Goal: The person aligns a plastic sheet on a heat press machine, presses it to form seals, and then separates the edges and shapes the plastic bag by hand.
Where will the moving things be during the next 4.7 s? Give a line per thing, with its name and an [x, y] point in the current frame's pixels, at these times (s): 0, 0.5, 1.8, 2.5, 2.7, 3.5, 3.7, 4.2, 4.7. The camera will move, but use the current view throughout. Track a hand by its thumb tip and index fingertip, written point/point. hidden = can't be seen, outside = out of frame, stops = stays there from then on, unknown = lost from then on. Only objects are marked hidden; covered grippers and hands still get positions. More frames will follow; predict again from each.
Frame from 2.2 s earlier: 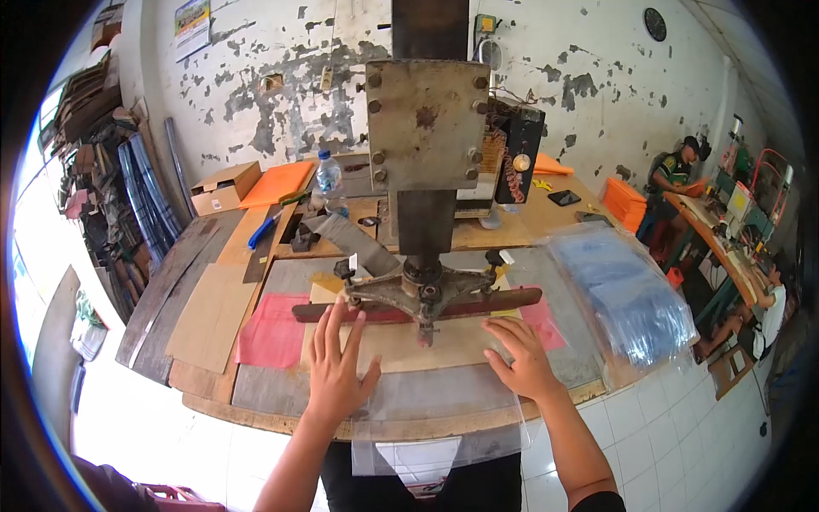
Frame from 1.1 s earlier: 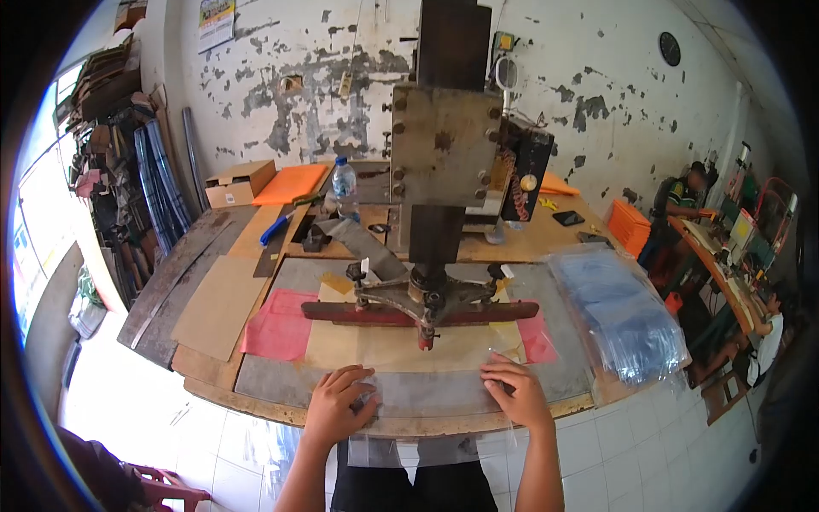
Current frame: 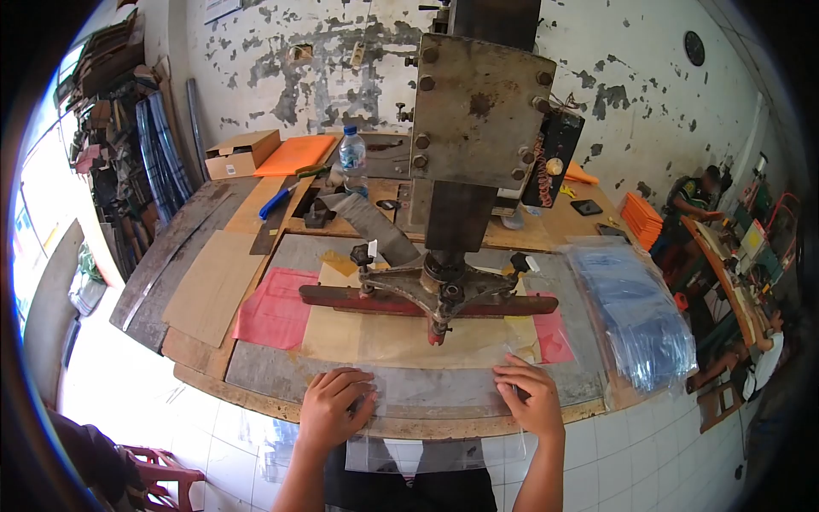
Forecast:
left hand: [371, 396]/[369, 391] [372, 396]/[370, 389] [372, 397]/[369, 388] [377, 420]/[379, 410] outside outside outside outside [377, 427]/[384, 412]

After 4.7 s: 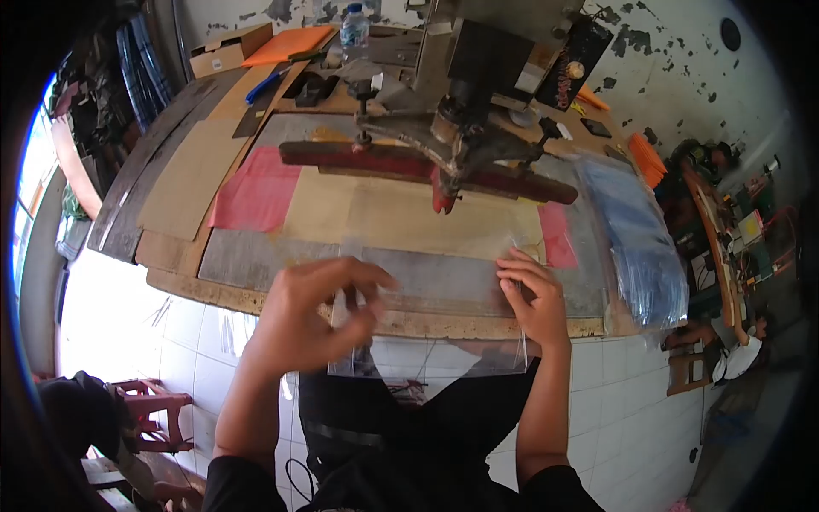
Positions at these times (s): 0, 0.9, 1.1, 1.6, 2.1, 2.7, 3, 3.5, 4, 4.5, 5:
clear plastic bag: [434, 292] [428, 285] [429, 286] [433, 281] [440, 286] [440, 288] [438, 286] [457, 329] [428, 297] [433, 291] [432, 288]
left hand: [371, 313]/[380, 293] [336, 279]/[332, 269] [338, 277]/[333, 269] [341, 269]/[322, 223] [343, 284]/[349, 239] [351, 279]/[348, 257] [348, 277]/[342, 260] [358, 301]/[344, 253] [331, 248]/[333, 230] [328, 246]/[319, 218] [326, 245]/[316, 215]
right hand: [503, 283]/[502, 276] [472, 167]/[475, 130] [474, 168]/[478, 127] [511, 210]/[521, 201] [515, 250]/[517, 233] [520, 228]/[528, 228] [528, 232]/[530, 219] [577, 296]/[573, 288] [543, 261]/[540, 247] [546, 267]/[549, 248] [546, 264]/[549, 245]

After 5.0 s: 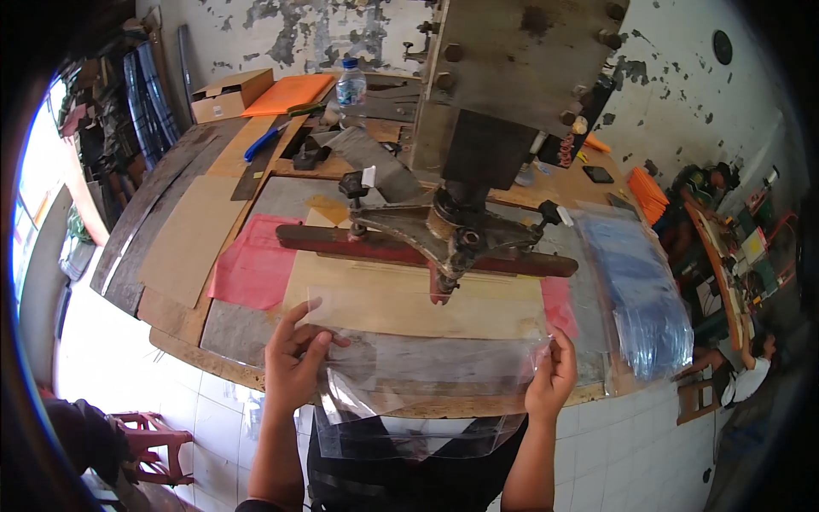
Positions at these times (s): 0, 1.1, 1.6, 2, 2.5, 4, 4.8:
left hand: [324, 335]/[313, 302] [326, 342]/[323, 317] [323, 338]/[324, 323] [326, 342]/[324, 319] [327, 343]/[326, 318] [326, 342]/[333, 334] [326, 351]/[332, 342]

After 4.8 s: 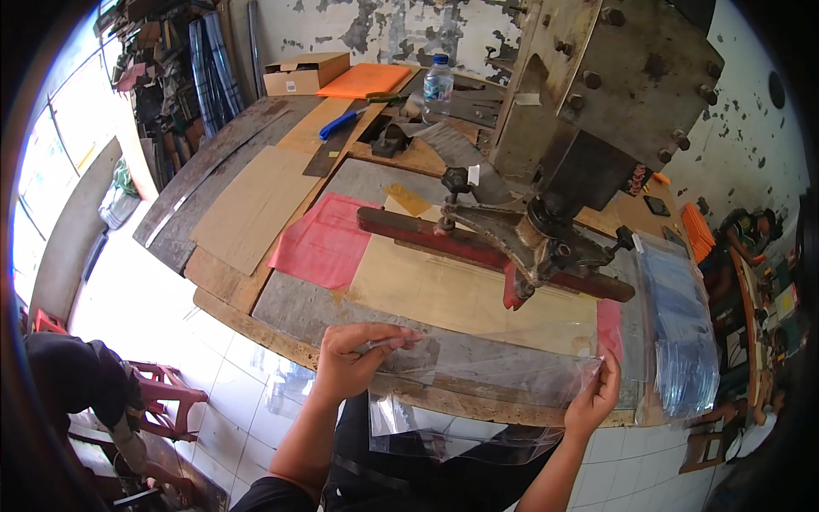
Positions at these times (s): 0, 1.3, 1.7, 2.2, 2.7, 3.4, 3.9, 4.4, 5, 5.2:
clear plastic bag: [479, 392] [478, 393] [478, 393] [478, 393] [475, 400] [461, 428] [468, 438] [466, 441] [459, 441] [457, 441]
left hand: [396, 340]/[405, 332] [399, 345]/[399, 341] [401, 350]/[396, 349] [399, 345]/[397, 347] [398, 330]/[400, 333] [490, 442]/[501, 411] [499, 416]/[496, 413] [508, 427]/[521, 399] [497, 425]/[502, 418] [498, 430]/[496, 419]

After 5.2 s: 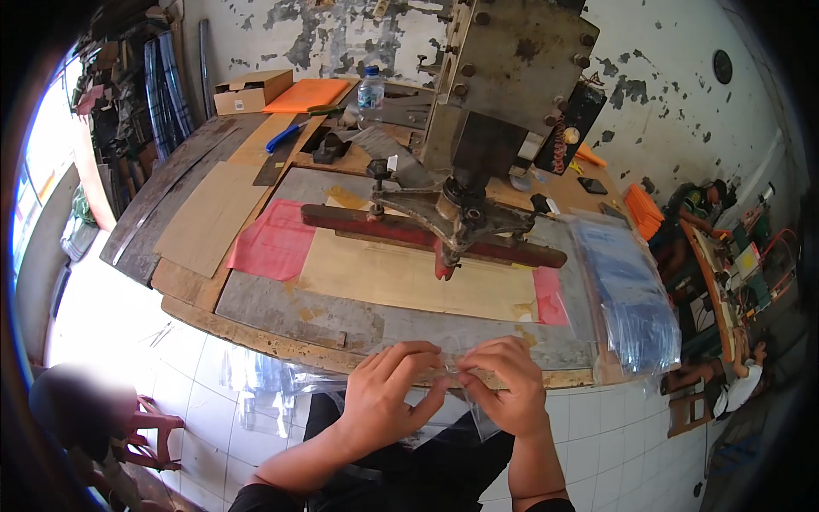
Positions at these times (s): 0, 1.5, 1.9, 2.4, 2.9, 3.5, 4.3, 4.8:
clear plastic bag: [404, 393] [412, 394] [412, 397] [414, 398] [418, 392] [423, 386] [426, 379] [418, 383]
left hand: [441, 380]/[434, 366] [432, 387]/[429, 369] [444, 379]/[442, 367] [445, 382]/[439, 377] [450, 380]/[443, 370] [423, 391]/[430, 364] [443, 403]/[445, 382] [432, 382]/[449, 387]
right hand: [461, 377]/[465, 362] [468, 377]/[479, 366] [456, 392]/[470, 367] [457, 398]/[469, 370] [463, 378]/[479, 366] [466, 376]/[480, 368] [460, 386]/[464, 378] [456, 395]/[460, 388]

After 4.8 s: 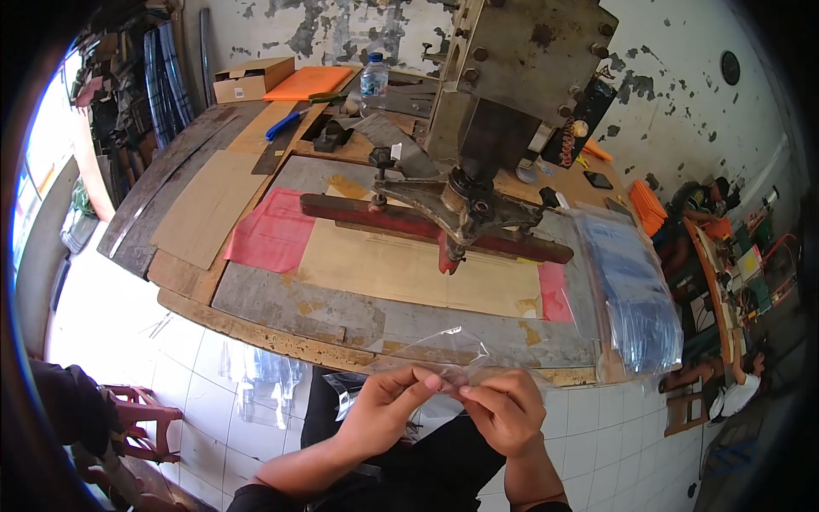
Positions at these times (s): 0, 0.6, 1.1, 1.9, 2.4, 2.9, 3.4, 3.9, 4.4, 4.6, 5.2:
clear plastic bag: [420, 383] [406, 383] [404, 391] [411, 403] [412, 406] [417, 406] [419, 387] [432, 380] [424, 372] stops
left hand: [435, 382]/[452, 387] [451, 403]/[452, 383] [447, 395]/[446, 385] [448, 392]/[442, 382] [450, 389]/[446, 377] [438, 389]/[424, 372] [411, 358]/[418, 350] [377, 299]/[372, 287] [355, 294]/[357, 281] stops
right hand: [459, 395]/[464, 389] [461, 394]/[474, 389] [450, 401]/[463, 377] [450, 406]/[462, 384] [447, 405]/[464, 378] [464, 378]/[477, 369] [517, 333]/[519, 328] [530, 311]/[523, 310] stops

